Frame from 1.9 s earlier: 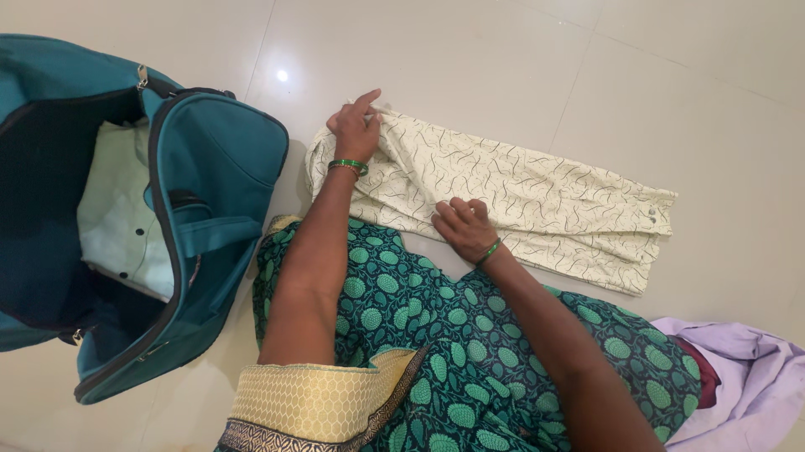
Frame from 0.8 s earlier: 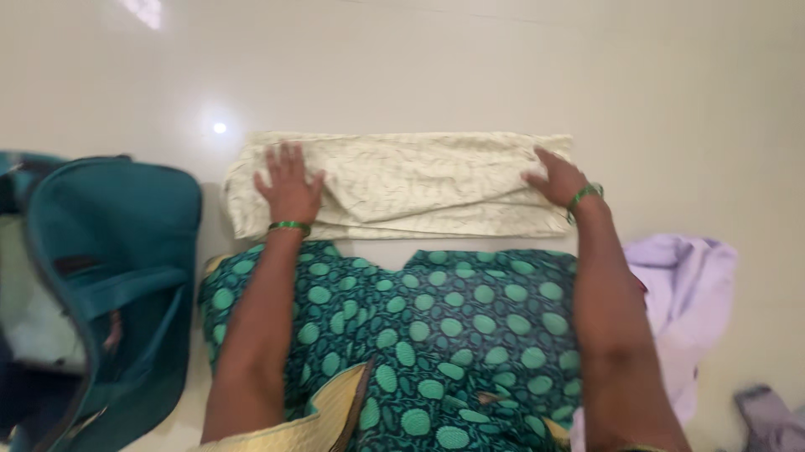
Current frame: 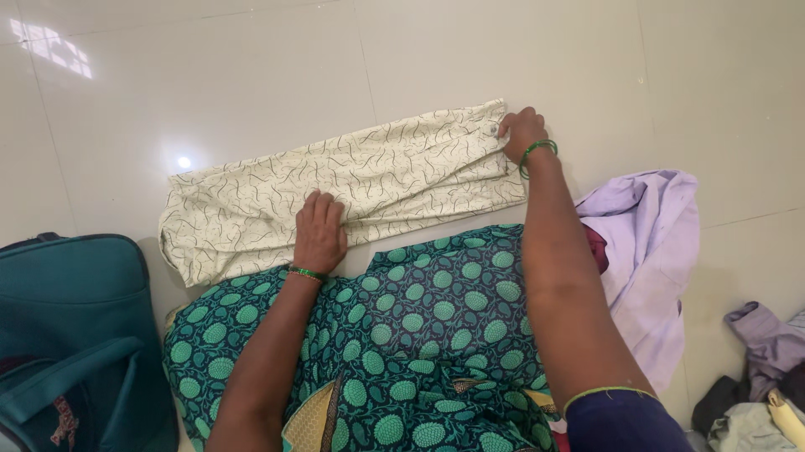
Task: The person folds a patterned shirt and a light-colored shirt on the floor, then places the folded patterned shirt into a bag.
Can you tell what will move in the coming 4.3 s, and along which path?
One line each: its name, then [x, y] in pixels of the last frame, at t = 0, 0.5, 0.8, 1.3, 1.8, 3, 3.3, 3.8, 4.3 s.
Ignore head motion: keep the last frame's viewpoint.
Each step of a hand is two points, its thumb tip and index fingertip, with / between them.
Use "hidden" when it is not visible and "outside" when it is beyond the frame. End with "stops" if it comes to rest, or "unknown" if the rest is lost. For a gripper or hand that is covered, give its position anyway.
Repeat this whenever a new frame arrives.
left hand: [341, 227]/[341, 204] [334, 220]/[336, 212] [321, 220]/[328, 213] [248, 197]/[225, 192] [228, 196]/[183, 182] [207, 170]/[197, 149] [348, 192]/[334, 164] [287, 186]/[256, 159] [336, 176]/[320, 147]
right hand: [512, 150]/[502, 139] [509, 129]/[509, 125] [514, 145]/[510, 142] [491, 142]/[487, 132] [485, 148]/[480, 128] [483, 156]/[483, 132] [479, 155]/[481, 131] [472, 151]/[476, 128] [338, 174]/[340, 137]

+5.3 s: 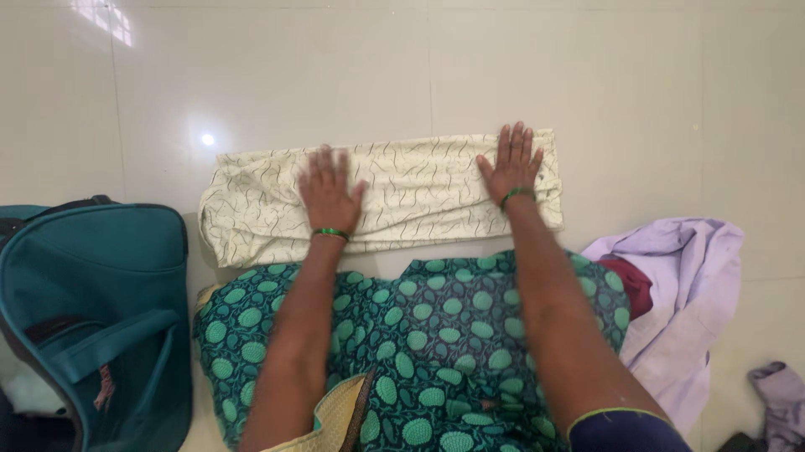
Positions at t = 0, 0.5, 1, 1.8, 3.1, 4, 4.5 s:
cream patterned shirt: [385, 195] [387, 187] [391, 188] [387, 191] [375, 184] [377, 185] [376, 179]
left hand: [365, 182]/[342, 150] [388, 229]/[388, 201] [378, 221]/[380, 212] [383, 218]/[377, 194] [373, 173]/[362, 143] [284, 162]/[249, 138] [326, 162]/[307, 132]
right hand: [479, 156]/[508, 125] [557, 175]/[547, 162] [558, 172]/[550, 169] [545, 176]/[537, 169] [372, 180]/[367, 147] [418, 159]/[435, 122] [420, 153]/[436, 117]

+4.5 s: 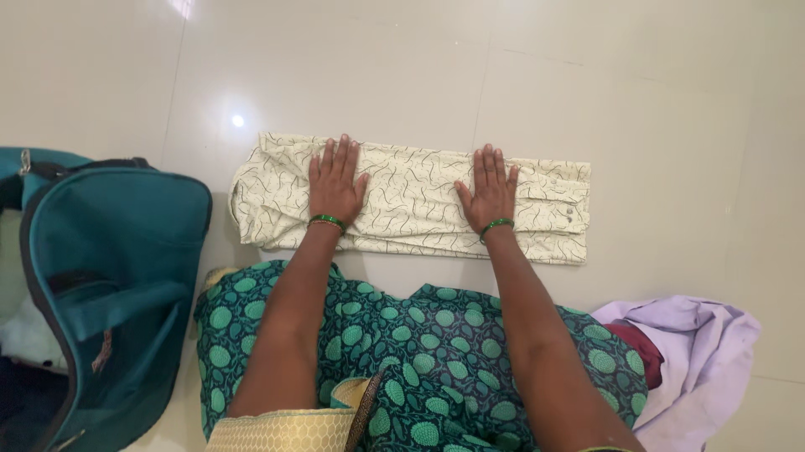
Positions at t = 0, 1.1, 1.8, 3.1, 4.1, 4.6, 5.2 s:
cream patterned shirt: [410, 198] [420, 192] [419, 188] [406, 188] [374, 186] stops
left hand: [365, 173]/[353, 140] [366, 177]/[353, 142] [369, 173]/[354, 138] [448, 169]/[469, 160] [402, 167]/[427, 163] stops
right hand: [457, 181]/[480, 150] [531, 179]/[561, 150] [574, 195]/[606, 205] [558, 189]/[572, 161] [446, 212]/[447, 197] [472, 213]/[465, 205] [436, 252]/[427, 243]

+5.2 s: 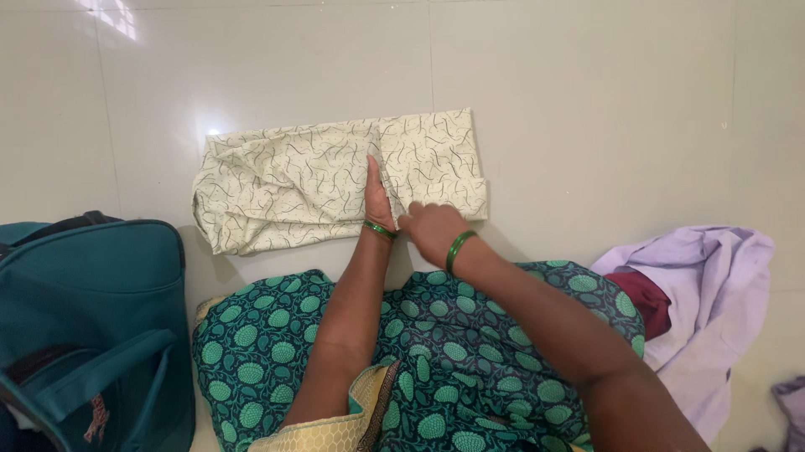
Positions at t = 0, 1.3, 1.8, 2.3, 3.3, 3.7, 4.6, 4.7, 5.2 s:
left hand: [368, 158]/[400, 146] [406, 177]/[415, 170] [390, 167]/[393, 150] [405, 176]/[390, 143] [400, 222]/[386, 187] [397, 224]/[386, 193] [420, 174]/[402, 138] [418, 175]/[400, 140] [289, 205]/[280, 185]
right hand: [419, 235]/[409, 227] [475, 175]/[456, 154] [466, 167]/[460, 149] [481, 143]/[475, 128] [409, 193]/[410, 189] [408, 191]/[408, 186] [430, 163]/[449, 124] [434, 163]/[452, 125] [454, 170]/[474, 164]

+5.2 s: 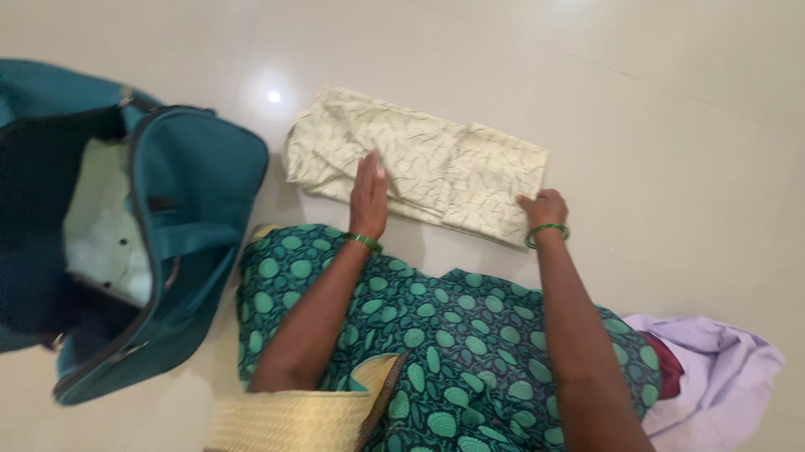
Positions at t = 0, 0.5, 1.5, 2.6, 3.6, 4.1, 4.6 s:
cream patterned shirt: [418, 166] [460, 171] [443, 170] [454, 168] [469, 127] [457, 207] [456, 209]
left hand: [380, 171]/[375, 151] [371, 154]/[377, 146] [378, 245]/[355, 221] [365, 241]/[386, 247] [419, 145]/[411, 137] [409, 209]/[390, 191] [423, 162]/[413, 147]
right hand: [520, 199]/[539, 201] [572, 194]/[583, 192] [460, 179]/[473, 144] [444, 284]/[437, 273] [496, 169]/[506, 181] [498, 236]/[508, 241] [509, 185]/[522, 175]

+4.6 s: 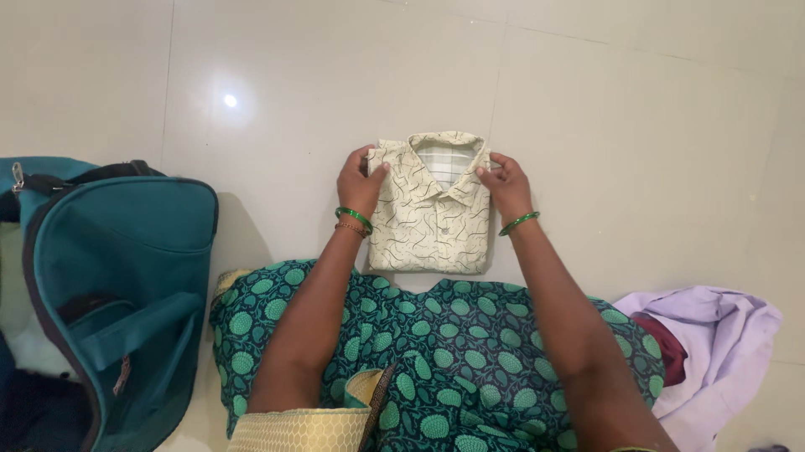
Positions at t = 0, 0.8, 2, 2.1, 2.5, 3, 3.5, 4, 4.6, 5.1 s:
cream patterned shirt: [429, 207] [429, 207] [437, 204] [441, 209] [440, 195] [441, 195] [439, 192] stops
left hand: [385, 165]/[372, 151] [390, 171]/[386, 159] [389, 173]/[391, 143] [391, 179]/[395, 143] [389, 155]/[369, 124] [385, 156]/[370, 117] [423, 182]/[409, 143] [403, 182]/[387, 149] [419, 130]/[411, 132] [385, 136]/[378, 122]
right hand: [479, 173]/[490, 159] [468, 174]/[475, 160] [489, 186]/[485, 172] [504, 193]/[492, 172] [499, 168]/[494, 165] [496, 174]/[496, 173] [500, 168]/[500, 165] [419, 201]/[425, 163] [391, 258]/[376, 227] [393, 249]/[379, 217]

